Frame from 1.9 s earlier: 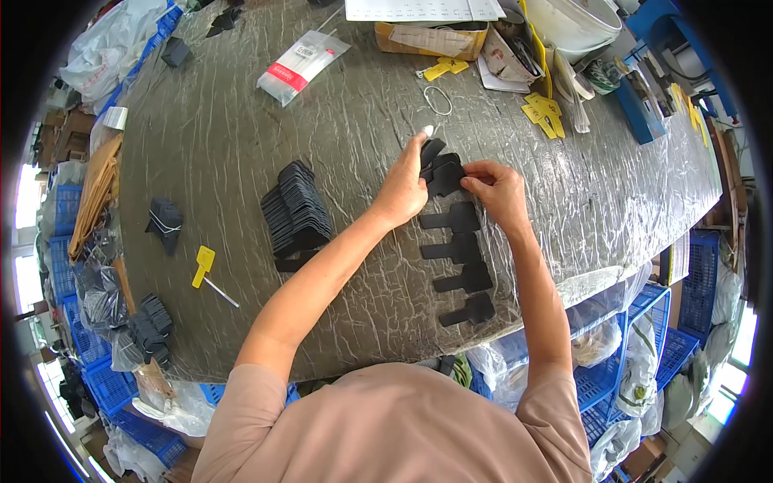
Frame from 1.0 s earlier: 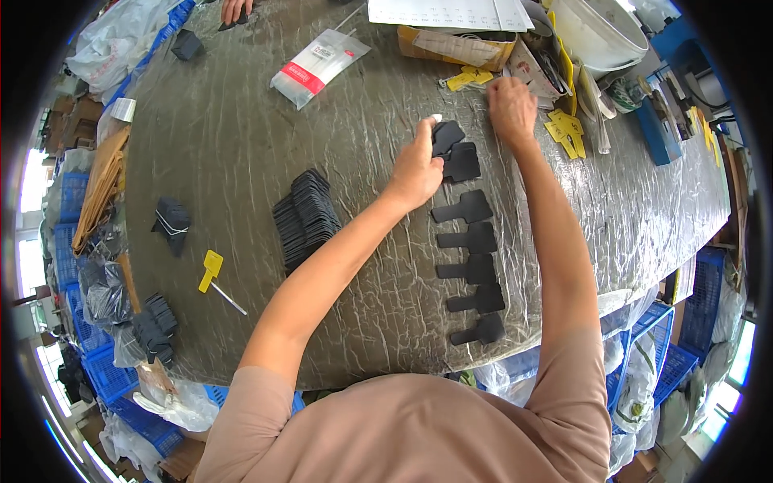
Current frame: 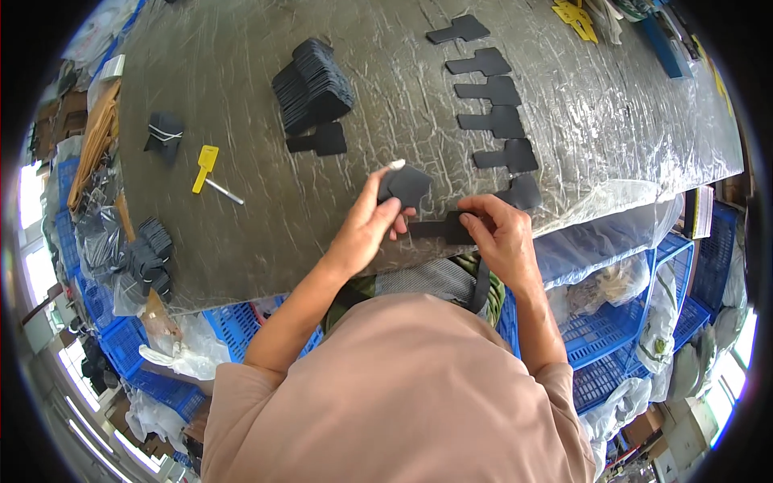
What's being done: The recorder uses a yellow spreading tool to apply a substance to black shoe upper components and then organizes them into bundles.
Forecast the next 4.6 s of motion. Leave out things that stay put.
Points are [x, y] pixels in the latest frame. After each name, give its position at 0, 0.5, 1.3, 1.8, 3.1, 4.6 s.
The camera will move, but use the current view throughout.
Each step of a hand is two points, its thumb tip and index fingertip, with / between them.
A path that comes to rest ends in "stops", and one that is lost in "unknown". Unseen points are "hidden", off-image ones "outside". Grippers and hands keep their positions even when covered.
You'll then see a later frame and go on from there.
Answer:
small stack of black shoe pieces: [407, 186] [427, 158] [411, 134] [420, 104] hidden hidden
thick stack of black shoe pieces: hidden hidden hidden hidden [320, 83] [368, 16]
left hand: [394, 199]/[398, 167] [416, 164]/[419, 129] [394, 133]/[399, 103] [402, 117]/[407, 65] [301, 104]/[299, 62] [360, 31]/[355, 15]
right hand: [465, 218]/[465, 201] [501, 204]/[502, 188] [441, 132]/[446, 129] [450, 140]/[458, 137] [336, 85]/[333, 71] [414, 44]/[419, 38]

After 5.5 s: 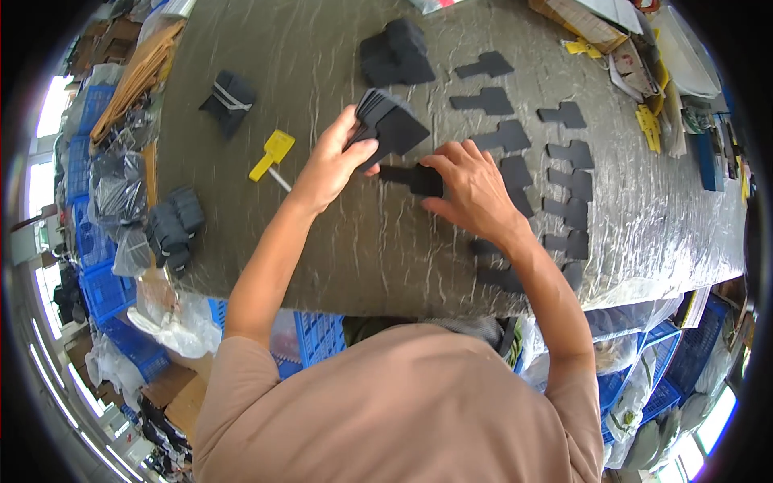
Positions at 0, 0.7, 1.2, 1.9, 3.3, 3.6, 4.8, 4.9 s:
thick stack of black shoe pieces: [389, 123] [430, 223] [407, 193] [416, 148] [333, 108] [343, 238] [349, 188] [357, 194]
black paddle-shaped shoe piece: [418, 180] [428, 282] stops
left hand: [376, 142]/[382, 114] [414, 237]/[420, 202] [391, 208]/[396, 178] [390, 150]/[395, 124] [321, 126]/[315, 111] [328, 252]/[330, 223] [328, 185]/[335, 156] [337, 191]/[344, 160]
right hand: [436, 200]/[428, 166] [482, 283]/[478, 262] [459, 263]/[442, 235] [462, 215]/[454, 196] [431, 138]/[422, 117] [403, 198]/[393, 184] [376, 242]/[362, 211] [380, 252]/[365, 221]

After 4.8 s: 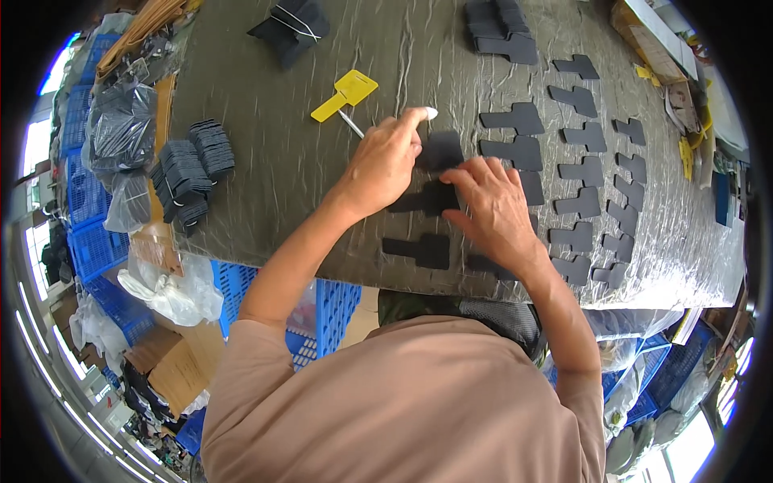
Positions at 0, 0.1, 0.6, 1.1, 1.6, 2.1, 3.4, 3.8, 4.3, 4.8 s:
thin stack of black shoe pieces: hidden hidden [522, 52] [505, 27] [485, 66] [480, 39] [439, 102] [434, 70] [466, 79] [515, 83]
black paddle-shaped shoe piece: hidden hidden hidden hidden hidden [493, 77] [664, 303] [597, 322] hidden hidden
left hand: [411, 142]/[430, 112] [416, 151]/[434, 119] [426, 120]/[438, 80] [476, 32]/[494, 14] [462, 64]/[469, 59] [463, 50]/[464, 45] [412, 108]/[418, 99] [405, 71]/[422, 51] [434, 81]/[453, 61] [488, 78]/[503, 64]
right hand: [452, 215]/[447, 179] [453, 226]/[448, 190] [521, 67]/[526, 35] [509, 41]/[517, 21] [501, 62]/[505, 51] [513, 77]/[517, 69] [660, 322]/[661, 317] [598, 323]/[597, 324] [636, 331]/[638, 331] [635, 165]/[636, 157]

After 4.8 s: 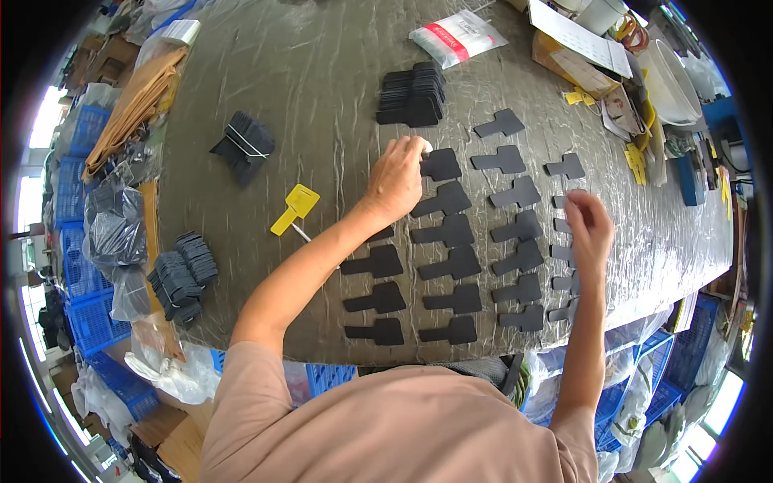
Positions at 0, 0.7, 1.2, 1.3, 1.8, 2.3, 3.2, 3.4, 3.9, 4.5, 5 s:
yellow paddle-shaped template: [297, 205] [297, 205] [284, 212] [286, 212] [258, 205] [269, 229] [351, 236] [440, 262] [543, 338] [575, 343] [573, 310]
white marking pen: [302, 233] [302, 233] [302, 233] [302, 233] [331, 279] hidden hidden [493, 269] hidden hidden hidden
black paddle-shaped shoe piece: hidden [420, 118] [358, 188] [359, 183] [360, 162] stops
left hand: [415, 165]/[425, 150] [283, 178]/[277, 155] [279, 238]/[271, 208] [285, 237]/[273, 208] [261, 231]/[256, 214] [268, 249]/[269, 242] [331, 252]/[324, 230] [408, 275]/[407, 264] [511, 325]/[511, 319] [543, 351]/[565, 345] [543, 321]/[561, 312]
right hand: [568, 204]/[568, 195] [426, 123]/[425, 103] [366, 172]/[366, 165] [335, 200]/[329, 198] [313, 246]/[312, 233] [435, 119]/[434, 97] [404, 202]/[403, 187] [449, 265]/[449, 241] [541, 333]/[548, 324] [570, 345]/[576, 339] [605, 311]/[617, 292]

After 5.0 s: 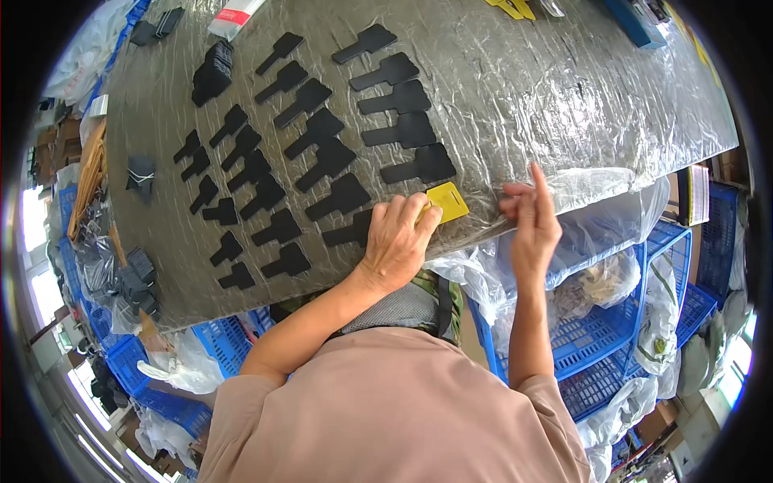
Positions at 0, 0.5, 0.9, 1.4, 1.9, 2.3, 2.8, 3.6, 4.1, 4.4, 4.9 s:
white marking pen: hidden [531, 216] [514, 203] [538, 204] [525, 214] [525, 209] [522, 202] [481, 211] [462, 214] [458, 216] [466, 210]
left hand: [420, 228]/[436, 211] [421, 226]/[434, 211] [416, 229]/[433, 212] [421, 231]/[444, 216] [425, 229]/[447, 216] [423, 230]/[450, 217] [423, 230]/[450, 216] [424, 230]/[451, 215] [427, 232]/[444, 223] stops
right hand: [523, 197]/[532, 163] [520, 212]/[529, 166] [505, 209]/[509, 186] [527, 205]/[518, 182] [521, 208]/[520, 200] [514, 198]/[512, 197] [510, 194]/[506, 193] [476, 211]/[473, 203] [455, 214]/[451, 207] [453, 218]/[450, 209] [457, 208]/[455, 204]

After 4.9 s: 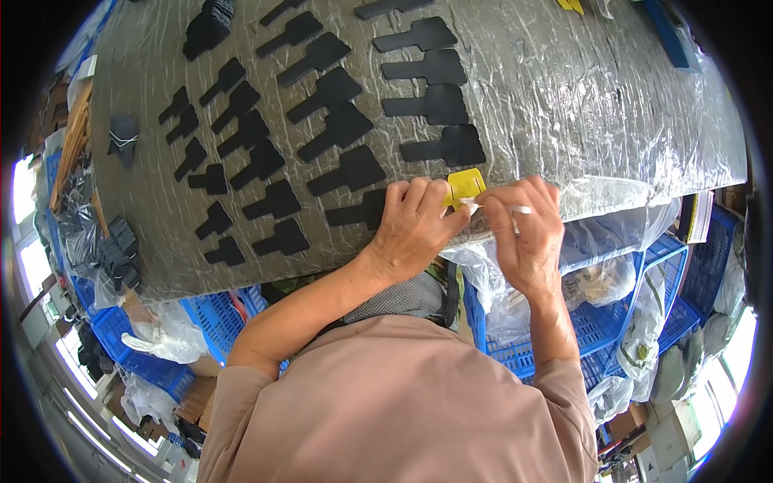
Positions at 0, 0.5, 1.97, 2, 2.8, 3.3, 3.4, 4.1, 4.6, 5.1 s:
yellow paddle-shaped template: [464, 187] [458, 147] [462, 147] [462, 147] [451, 122] [448, 113] stops
white marking pen: [498, 206] [546, 202] [494, 160] [491, 158] [546, 144] [528, 137] [522, 133] [498, 124] [466, 114] [487, 95]
left hand: [444, 217]/[462, 210] [434, 171]/[461, 160] [443, 172]/[465, 165] [444, 172]/[465, 166] [421, 143]/[452, 137] [424, 134]/[448, 125] stops
right hand: [487, 203]/[487, 199] [546, 191]/[538, 190] [490, 158]/[488, 154] [485, 157]/[483, 153] [548, 133]/[534, 136] [526, 127]/[517, 130] [522, 125]/[513, 125] [493, 121]/[490, 113] [459, 110]/[458, 103] [478, 90]/[475, 96]

